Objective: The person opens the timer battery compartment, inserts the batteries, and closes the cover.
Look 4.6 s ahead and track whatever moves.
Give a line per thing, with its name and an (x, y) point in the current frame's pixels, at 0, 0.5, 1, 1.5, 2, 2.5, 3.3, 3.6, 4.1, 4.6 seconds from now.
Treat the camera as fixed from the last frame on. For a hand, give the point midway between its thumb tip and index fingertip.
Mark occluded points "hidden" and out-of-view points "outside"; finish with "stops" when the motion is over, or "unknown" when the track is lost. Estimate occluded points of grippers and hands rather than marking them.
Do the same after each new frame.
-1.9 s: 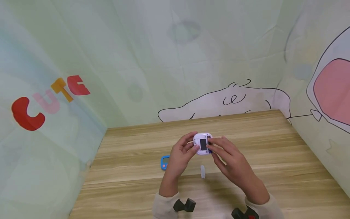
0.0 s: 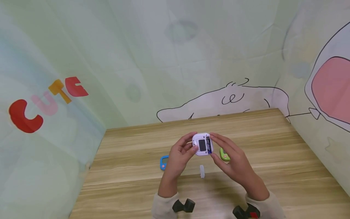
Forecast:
white digital timer: (202, 144) (205, 146) (205, 147) (205, 147) (207, 147) (212, 151) (208, 149) stops
dark AAA battery: (209, 145) (211, 148) (211, 148) (211, 148) (213, 148) (218, 151) (214, 149) stops
left hand: (190, 139) (192, 141) (193, 141) (193, 141) (195, 142) (201, 145) (196, 142) stops
right hand: (204, 145) (204, 146) (204, 146) (204, 146) (206, 146) (211, 146) (208, 145) stops

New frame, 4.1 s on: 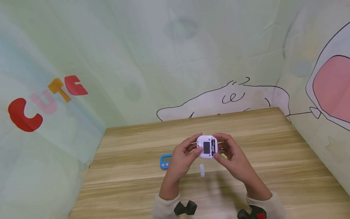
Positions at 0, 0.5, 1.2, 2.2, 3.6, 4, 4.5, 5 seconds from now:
white digital timer: (207, 147) (208, 147) (208, 148) (210, 149) (197, 141) stops
dark AAA battery: (213, 147) (214, 148) (214, 148) (216, 149) (203, 141) stops
left hand: (195, 141) (196, 141) (197, 142) (199, 143) (184, 136) stops
right hand: (206, 144) (207, 145) (207, 145) (209, 144) (195, 167) (196, 168) (196, 167) (197, 166)

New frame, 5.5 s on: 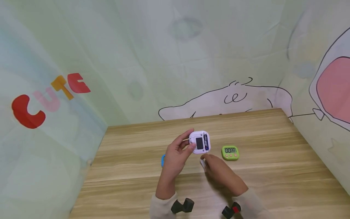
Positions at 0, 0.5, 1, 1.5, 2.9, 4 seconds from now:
white digital timer: (200, 142) (200, 142) (201, 142) (206, 145) (209, 146) (209, 147)
white battery cover: (203, 164) (206, 156) (215, 144) (219, 144) (217, 146) (216, 147)
dark AAA battery: (206, 142) (206, 142) (207, 142) (212, 145) hidden hidden
left hand: (188, 137) (188, 137) (189, 137) (194, 139) (197, 140) (197, 141)
right hand: (196, 160) (199, 151) (209, 141) (214, 140) (212, 142) (211, 143)

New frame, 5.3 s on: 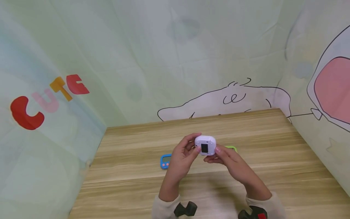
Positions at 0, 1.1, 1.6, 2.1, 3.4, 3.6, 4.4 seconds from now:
white digital timer: (205, 145) (206, 141) (206, 147) (206, 148) (202, 155) stops
left hand: (194, 141) (196, 142) (196, 147) (196, 149) (169, 155) (165, 158) (163, 156)
right hand: (204, 148) (207, 143) (204, 147) (203, 148) (197, 153) (197, 154) (195, 150)

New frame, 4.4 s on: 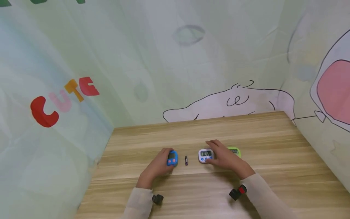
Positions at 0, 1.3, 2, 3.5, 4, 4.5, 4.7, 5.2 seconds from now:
blue digital timer: (172, 159) (198, 139) (195, 142) (201, 142) stops
blue battery cover: hidden hidden (204, 149) (211, 146) stops
left hand: (168, 155) (191, 143) (185, 141) (192, 144) stops
right hand: (198, 150) (191, 143) (193, 148) (200, 142) stops

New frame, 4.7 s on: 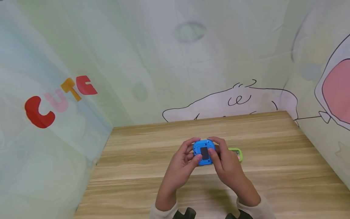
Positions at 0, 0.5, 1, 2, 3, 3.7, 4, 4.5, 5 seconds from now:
blue digital timer: (204, 152) (204, 152) (203, 153) (194, 147) (185, 145) (186, 145) (186, 145) (183, 145) (183, 145)
blue battery cover: (212, 148) (213, 149) (215, 150) (207, 147) (195, 169) (194, 178) stops
left hand: (194, 147) (195, 147) (194, 147) (184, 142) (174, 140) unknown
right hand: (201, 145) (201, 145) (202, 145) (201, 146) (188, 165) (186, 172) (187, 171) (184, 166) (176, 157)

